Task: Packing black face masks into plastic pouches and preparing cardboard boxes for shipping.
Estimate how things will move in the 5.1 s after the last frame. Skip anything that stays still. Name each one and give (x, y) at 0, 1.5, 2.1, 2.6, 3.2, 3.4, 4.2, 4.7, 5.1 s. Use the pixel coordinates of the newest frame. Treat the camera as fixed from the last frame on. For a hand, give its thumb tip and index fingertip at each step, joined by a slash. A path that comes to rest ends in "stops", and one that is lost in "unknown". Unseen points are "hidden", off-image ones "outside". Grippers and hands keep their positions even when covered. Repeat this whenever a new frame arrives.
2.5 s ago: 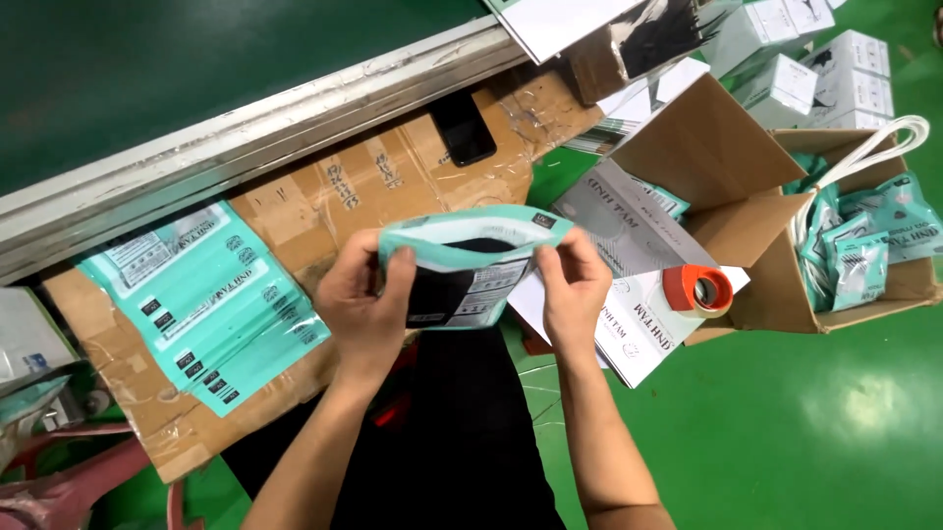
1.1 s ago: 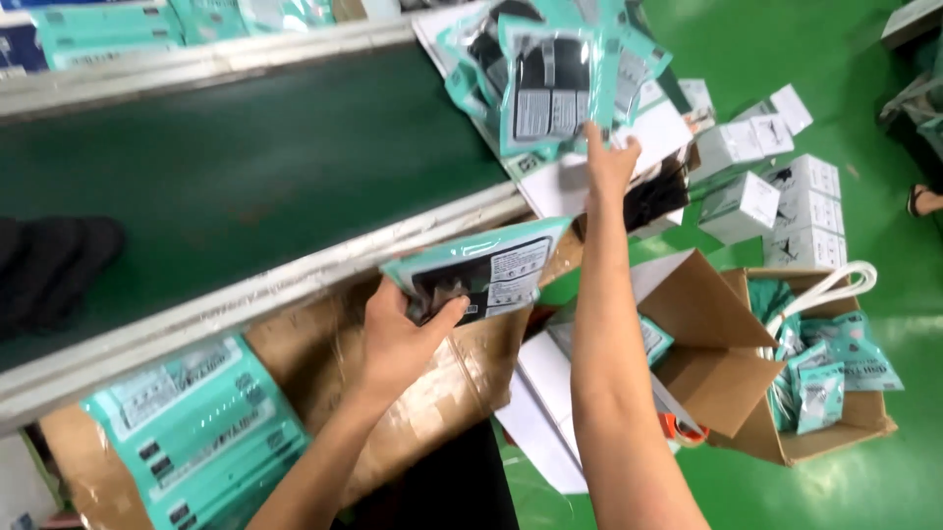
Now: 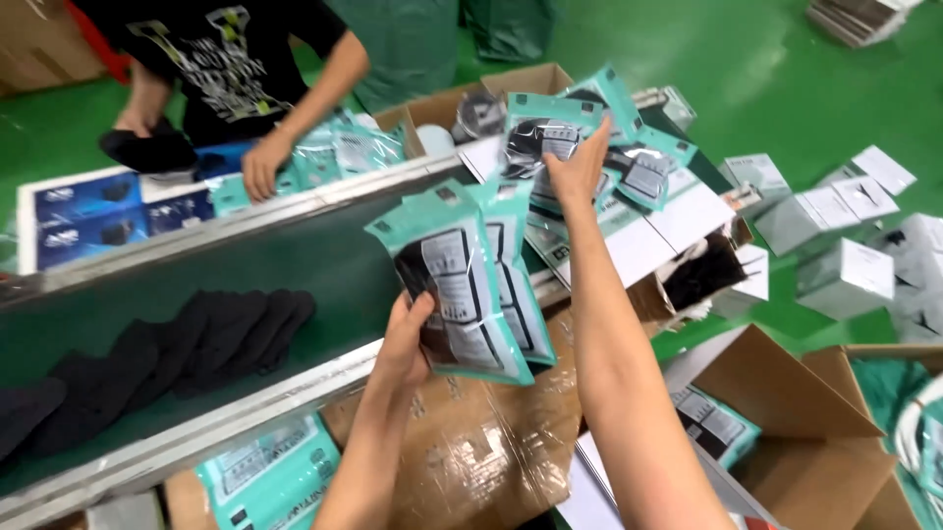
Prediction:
stack of black face masks: (177, 350) (177, 350) (146, 323) (167, 294) (390, 429) (407, 430) (405, 443) (408, 425) (366, 422)
teal mask pouch: (265, 459) (265, 459) (265, 459) (265, 459) (265, 459) (265, 459) (265, 459) (265, 459) (217, 441)
white printed cardboard box: (751, 434) (698, 421) (642, 460) stops
left hand: (427, 292)/(436, 275) (684, 514)/(706, 473) (275, 325)/(166, 288) (166, 307)/(131, 276) (391, 446)/(361, 395) (418, 475)/(353, 396) (432, 477)/(369, 395) (412, 441)/(376, 386) (231, 467)/(231, 462)
right hand: (543, 154)/(608, 117) (708, 348)/(712, 335) (293, 284)/(331, 247) (234, 272)/(280, 191) (410, 437)/(416, 358) (418, 442)/(436, 364) (430, 458)/(443, 367) (431, 427)/(424, 400) (395, 389)/(390, 371)

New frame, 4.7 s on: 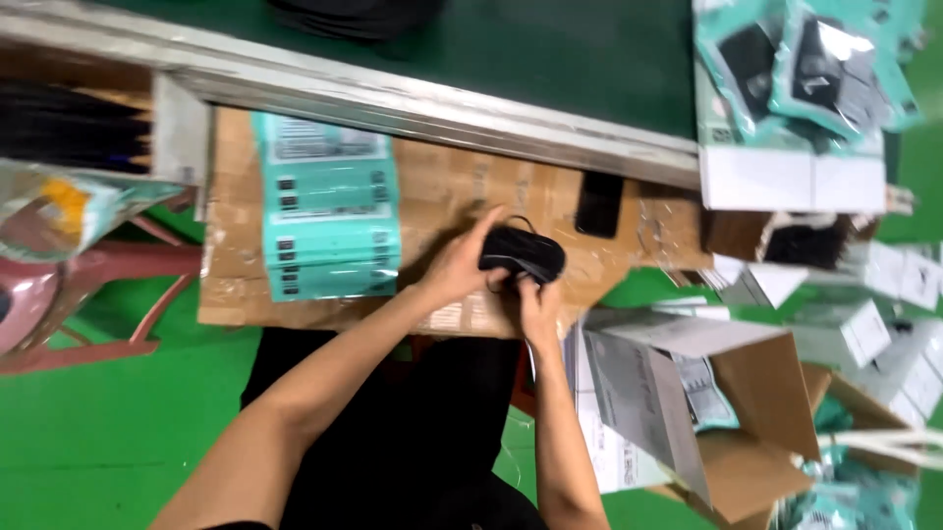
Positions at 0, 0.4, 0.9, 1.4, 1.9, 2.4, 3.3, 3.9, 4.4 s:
stack of black face masks: (522, 255) (476, 229) (409, 218) (486, 278) (537, 242) (535, 261) (528, 304) (562, 213) (600, 176)
teal mask pouch: (327, 144) (321, 153) (314, 196) (507, 164) (518, 190) (569, 283) (573, 297) (605, 190) (642, 157)
teal mask pouch: (843, 74) (843, 74) (843, 74) (843, 74) (843, 74) (843, 74) (843, 74) (844, 145) (808, 101)
teal mask pouch: (744, 74) (744, 74) (744, 74) (744, 74) (744, 74) (744, 74) (744, 74) (744, 74) (772, 86)
left hand: (503, 271)/(501, 205) (332, 185)/(334, 180) (370, 189)/(373, 177) (466, 262)/(451, 235) (505, 258)/(490, 236) (568, 284)/(587, 252) (542, 265)/(547, 255) (569, 196)/(567, 176) (595, 166)/(599, 141)
right hand: (519, 271)/(525, 246) (506, 220)/(505, 202) (425, 193)/(431, 184) (512, 253)/(522, 239) (534, 291)/(528, 295) (572, 308)/(589, 292) (605, 287)/(605, 284) (765, 142)/(841, 109) (753, 147)/(782, 118)

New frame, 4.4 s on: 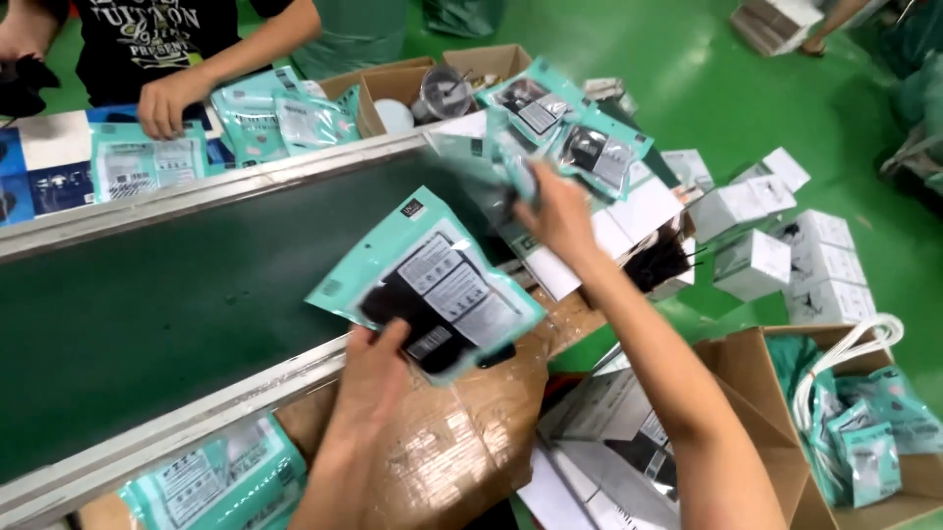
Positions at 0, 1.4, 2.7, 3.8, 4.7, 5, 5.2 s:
teal mask pouch: (430, 287) hidden (680, 335) hidden hidden hidden hidden
teal mask pouch: (601, 152) (611, 105) (673, 321) (662, 407) stops
stack of black face masks: hidden (201, 311) hidden (126, 268) (417, 425) (506, 359) (507, 390)
single black face mask: hidden hidden hidden hidden (325, 356) (350, 361) (353, 353)
single black face mask: hidden hidden hidden hidden (409, 469) (423, 444) (423, 444)
right hand: (517, 203)/(519, 171) (600, 124)/(662, 90) (689, 368)/(686, 316) (491, 392)/(475, 373) (429, 442)/(419, 407) (502, 374)/(503, 366) (517, 398)/(514, 387)

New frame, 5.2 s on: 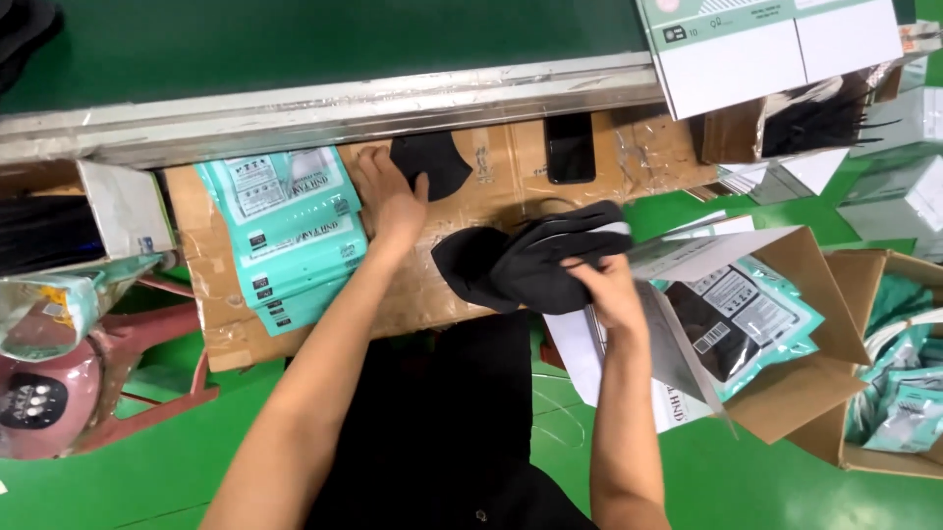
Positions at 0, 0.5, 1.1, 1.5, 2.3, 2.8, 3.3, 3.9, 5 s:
stack of black face masks: (563, 258) (591, 235) (510, 253) (498, 225) (381, 237) (432, 283) (531, 193) (496, 292) (458, 228)
single black face mask: (430, 162) (485, 257) hidden hidden hidden hidden hidden hidden hidden
single black face mask: (471, 266) (495, 289) hidden hidden hidden hidden hidden hidden hidden
teal mask pouch: (277, 187) (277, 187) (277, 187) (277, 187) (286, 217) (393, 171) (494, 192) (522, 278) (490, 240)
left hand: (422, 180)/(396, 156) (475, 277)/(470, 252) (497, 305)/(464, 212) (462, 260)/(429, 189) (280, 243)/(278, 233) (314, 265)/(294, 230) (493, 306)/(494, 283) (526, 256)/(522, 254) (579, 267)/(611, 219)
right hand: (576, 264)/(578, 253) (587, 256)/(592, 245) (506, 277)/(538, 227) (509, 253)/(508, 238) (359, 229)/(363, 229) (420, 252)/(433, 228) (516, 279)/(507, 271) (614, 294)/(644, 276) (645, 381)/(646, 367)

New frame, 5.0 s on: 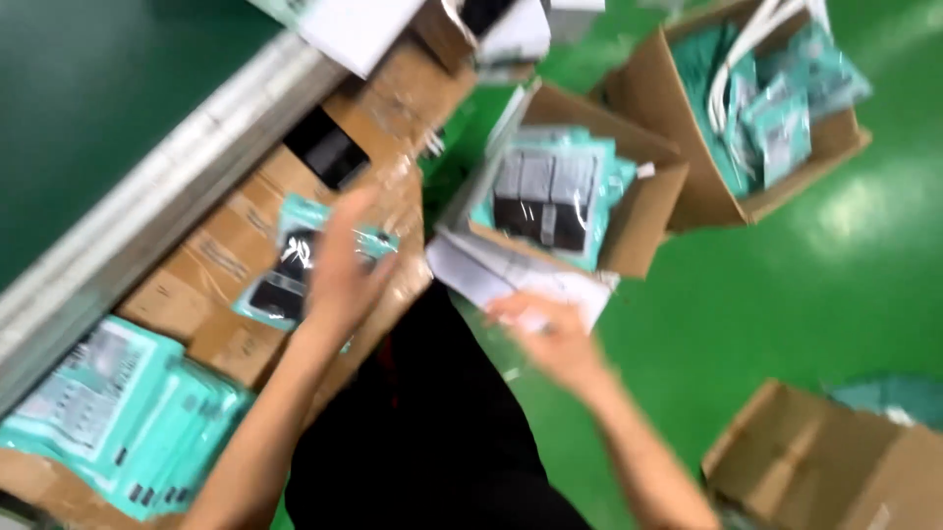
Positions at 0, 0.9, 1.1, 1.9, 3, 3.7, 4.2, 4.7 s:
stack of black face masks: (287, 277) (306, 255) stops
teal mask pouch: (312, 272) (338, 250) stops
white printed cardboard box: (567, 188) (561, 214) (563, 208) (568, 197) (577, 207) (555, 183) (543, 195) (574, 185)
orange tape dispenser: (636, 224) (636, 224) (636, 224) (636, 224) (636, 206) (640, 209) (593, 179) (628, 205)
left hand: (387, 248)/(367, 193) (594, 233)/(621, 194) (586, 244)/(627, 201) (538, 192)/(535, 129) (548, 195)/(564, 164) (591, 167)/(579, 168) (486, 162)/(476, 169) (556, 224)/(555, 123)
right hand: (501, 309)/(491, 297) (614, 239)/(615, 241) (633, 212)/(631, 214) (590, 107)/(597, 101) (618, 224)/(637, 216) (680, 212)/(660, 215) (621, 166)/(625, 179) (662, 209)/(664, 211)

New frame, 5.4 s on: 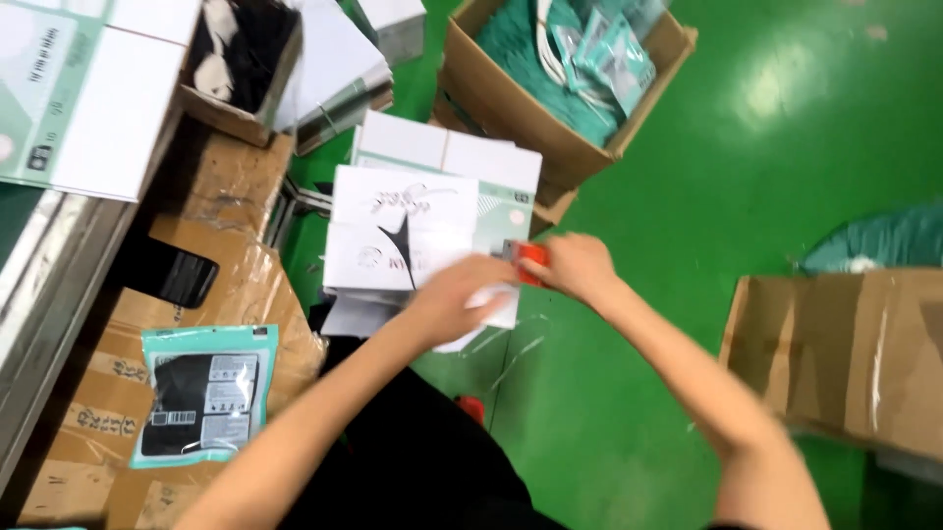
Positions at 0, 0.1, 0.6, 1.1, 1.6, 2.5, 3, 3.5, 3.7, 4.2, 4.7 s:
white printed cardboard box: (401, 236) (414, 241) (379, 5) stops
orange tape dispenser: (528, 262) (528, 275) (560, 136) (496, 240) (507, 219) hidden hidden (536, 221) (558, 155) (510, 178) (357, 218)
white printed cardboard box: (464, 169) (464, 169) (464, 169) (476, 205) (388, 182) (440, 236) (436, 212) (432, 222) (427, 224) (405, 222) (399, 227)
left hand: (484, 292)/(477, 273) (405, 270)/(361, 223) (395, 119)/(392, 101) (398, 192)/(385, 183) (422, 317)/(401, 307) (310, 187)/(293, 173) (390, 278)/(380, 255) (371, 260)/(375, 219) (369, 261)/(380, 217) (410, 198)/(416, 206) (309, 237)/(316, 253)
right hand: (524, 267)/(545, 263) (533, 270)/(550, 273) (605, 146)/(579, 129) (535, 235)/(512, 239) (502, 233)/(510, 212) (529, 213)/(521, 193) (501, 186)/(520, 141) (510, 230)/(513, 217) (587, 154)/(572, 167) (555, 150)/(529, 158) (386, 173)/(408, 176)

